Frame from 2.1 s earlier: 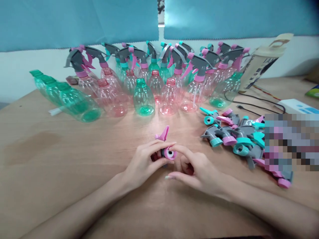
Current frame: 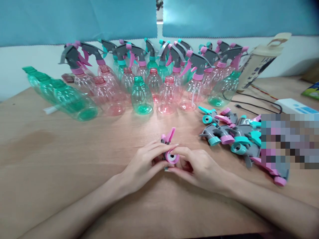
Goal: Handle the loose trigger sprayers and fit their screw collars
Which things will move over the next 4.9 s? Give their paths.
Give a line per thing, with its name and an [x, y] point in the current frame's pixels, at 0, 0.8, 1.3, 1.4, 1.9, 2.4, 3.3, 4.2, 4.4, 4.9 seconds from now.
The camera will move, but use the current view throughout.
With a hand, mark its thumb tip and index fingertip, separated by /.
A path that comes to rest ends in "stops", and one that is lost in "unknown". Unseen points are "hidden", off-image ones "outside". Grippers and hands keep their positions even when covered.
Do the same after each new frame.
pink and gray trigger sprayer: [169, 151] [168, 148] [168, 148] [167, 147] [181, 135] [187, 131] [168, 137] [175, 143] [184, 144] [189, 146]
teal and gray trigger sprayer: [210, 135] [210, 135] [210, 135] [210, 135] [210, 135] [210, 135] [208, 134] [214, 127] [214, 126] [174, 148]
left hand: [171, 163]/[176, 150] [169, 159]/[173, 144] [170, 160]/[173, 146] [169, 159]/[171, 144] [180, 146]/[187, 137] [190, 142]/[196, 132] [171, 146]/[176, 135] [179, 153]/[183, 144] [182, 155]/[187, 146] [174, 158]/[179, 144]
right hand: [172, 170]/[169, 158] [173, 165]/[172, 155] [174, 162]/[174, 154] [173, 164]/[172, 151] [181, 155]/[176, 149] [225, 140]/[225, 133] [223, 132]/[219, 120] [214, 132]/[221, 139] [223, 126]/[215, 132] [176, 159]/[173, 146]

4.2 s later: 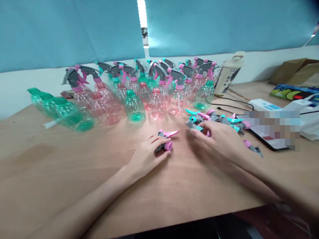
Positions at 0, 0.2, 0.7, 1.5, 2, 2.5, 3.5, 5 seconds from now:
pink and gray trigger sprayer: [164, 143] [170, 142] stops
teal and gray trigger sprayer: [194, 126] [190, 125] [163, 147] [160, 143] [164, 146] [166, 145] [168, 145] [161, 138]
white ring gasket: hidden hidden hidden [162, 145] [166, 149] [167, 150] hidden [168, 142]
left hand: [168, 152]/[171, 144] [170, 152]/[174, 144] [165, 156]/[168, 143] [162, 151]/[164, 140] [167, 154]/[167, 142] [167, 155]/[169, 146] [173, 158]/[172, 153] [166, 144]/[166, 138]
right hand: [195, 131]/[202, 136] [195, 123]/[193, 129] [165, 157]/[162, 146] [167, 154]/[163, 145] [168, 155]/[165, 151] [166, 158]/[168, 150] [165, 157]/[172, 156] [169, 146]/[173, 146]

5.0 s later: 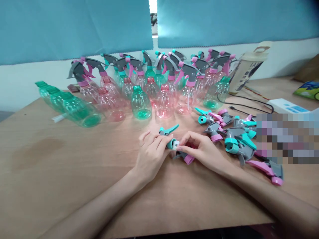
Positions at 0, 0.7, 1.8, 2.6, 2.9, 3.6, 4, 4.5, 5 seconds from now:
teal and gray trigger sprayer: [168, 139] [170, 142] [174, 144] [174, 145] [173, 145] [170, 142] [175, 148] stops
white ring gasket: [176, 144] [184, 141] [176, 148] [177, 148] [176, 149] [175, 147] [177, 152] [175, 148] [176, 148]
left hand: [174, 146]/[174, 139] [174, 150]/[175, 141] [176, 153]/[178, 141] [178, 154]/[179, 145] [177, 154]/[179, 144] [173, 150]/[176, 141] [178, 155]/[179, 147] [176, 152]/[177, 143] [178, 154]/[176, 145]
right hand: [178, 149]/[181, 149] [185, 140]/[184, 142] [185, 149]/[185, 148] [185, 150]/[182, 152] [183, 152]/[181, 151] [181, 149]/[181, 152] [182, 152]/[180, 157] [182, 151]/[179, 153] [181, 148]/[182, 150]

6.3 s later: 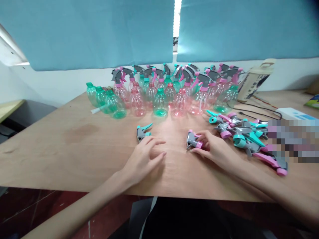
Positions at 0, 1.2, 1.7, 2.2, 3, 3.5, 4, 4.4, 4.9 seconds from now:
pink and gray trigger sprayer: [193, 141] [181, 137] [182, 136] [188, 138] [188, 140] [188, 139] [186, 137] [184, 136] [184, 135]
white ring gasket: hidden hidden [187, 140] [191, 143] hidden hidden [193, 143] [195, 139] [200, 132]
left hand: [163, 152]/[166, 144] [186, 144]/[188, 137] [185, 142]/[188, 136] [188, 147]/[193, 140] [192, 150]/[194, 144] [192, 150]/[194, 143] [189, 146]/[192, 139] [187, 144]/[189, 136] [187, 144]/[189, 136]
right hand: [192, 150]/[194, 137] [193, 142]/[189, 141] [192, 148]/[185, 139] [194, 148]/[190, 143] [194, 149]/[194, 147] [196, 144]/[196, 146] [195, 147]/[191, 145] [196, 142]/[197, 142] [201, 132]/[198, 140]

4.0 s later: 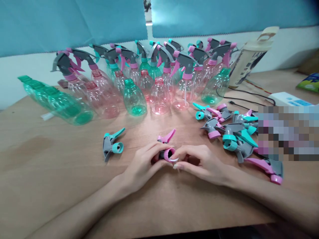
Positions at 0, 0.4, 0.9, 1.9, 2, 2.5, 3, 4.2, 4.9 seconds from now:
pink and gray trigger sprayer: [165, 150] [163, 148] [164, 147] [172, 153] [172, 153] [170, 151] stops
white ring gasket: [173, 159] [176, 153] [182, 143] [177, 157] [178, 159] [174, 156] [174, 158] hidden hidden
left hand: [170, 161]/[173, 152] [167, 159]/[169, 148] [166, 158]/[169, 148] [177, 166]/[178, 153] [178, 168]/[180, 154] [175, 164]/[176, 151] stops
right hand: [176, 168]/[171, 163] [176, 160]/[179, 156] [182, 145]/[179, 154] [175, 155]/[186, 173] [180, 151]/[191, 173] [183, 160]/[178, 159] [183, 159]/[178, 156] [179, 158]/[175, 154] [177, 158]/[174, 155]

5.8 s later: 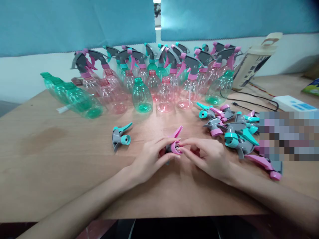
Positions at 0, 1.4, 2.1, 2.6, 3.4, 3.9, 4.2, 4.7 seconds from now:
pink and gray trigger sprayer: [173, 145] [99, 145] stops
pink and gray trigger sprayer: [214, 127] [214, 127] [219, 121] [196, 135] [190, 139] [183, 150] [179, 151] [167, 137]
teal and gray trigger sprayer: [204, 112] [204, 112] [205, 106] [196, 115] [188, 119] [188, 119] [184, 124] [201, 126]
teal and gray trigger sprayer: [237, 142] hidden [236, 139] [222, 145] [225, 154] stops
teal and gray trigger sprayer: [242, 131] hidden [250, 128] [232, 134] [216, 131] [216, 131] hidden hidden
pink and gray trigger sprayer: [224, 114] [224, 114] [224, 114] [224, 114] [217, 113] [214, 118] [217, 118] hidden
left hand: [179, 156]/[181, 144] [152, 157]/[156, 149] [233, 127]/[231, 110] [209, 131]/[209, 124] [191, 150]/[200, 140] [189, 158]/[189, 153] [182, 160]/[188, 148] [172, 146]/[172, 137]
right hand: [183, 150]/[179, 146] [205, 150]/[202, 148] [230, 150]/[236, 124] [218, 145]/[216, 122] [215, 114]/[210, 110] [206, 122]/[201, 118] [184, 135]/[176, 122] [195, 127]/[192, 129]

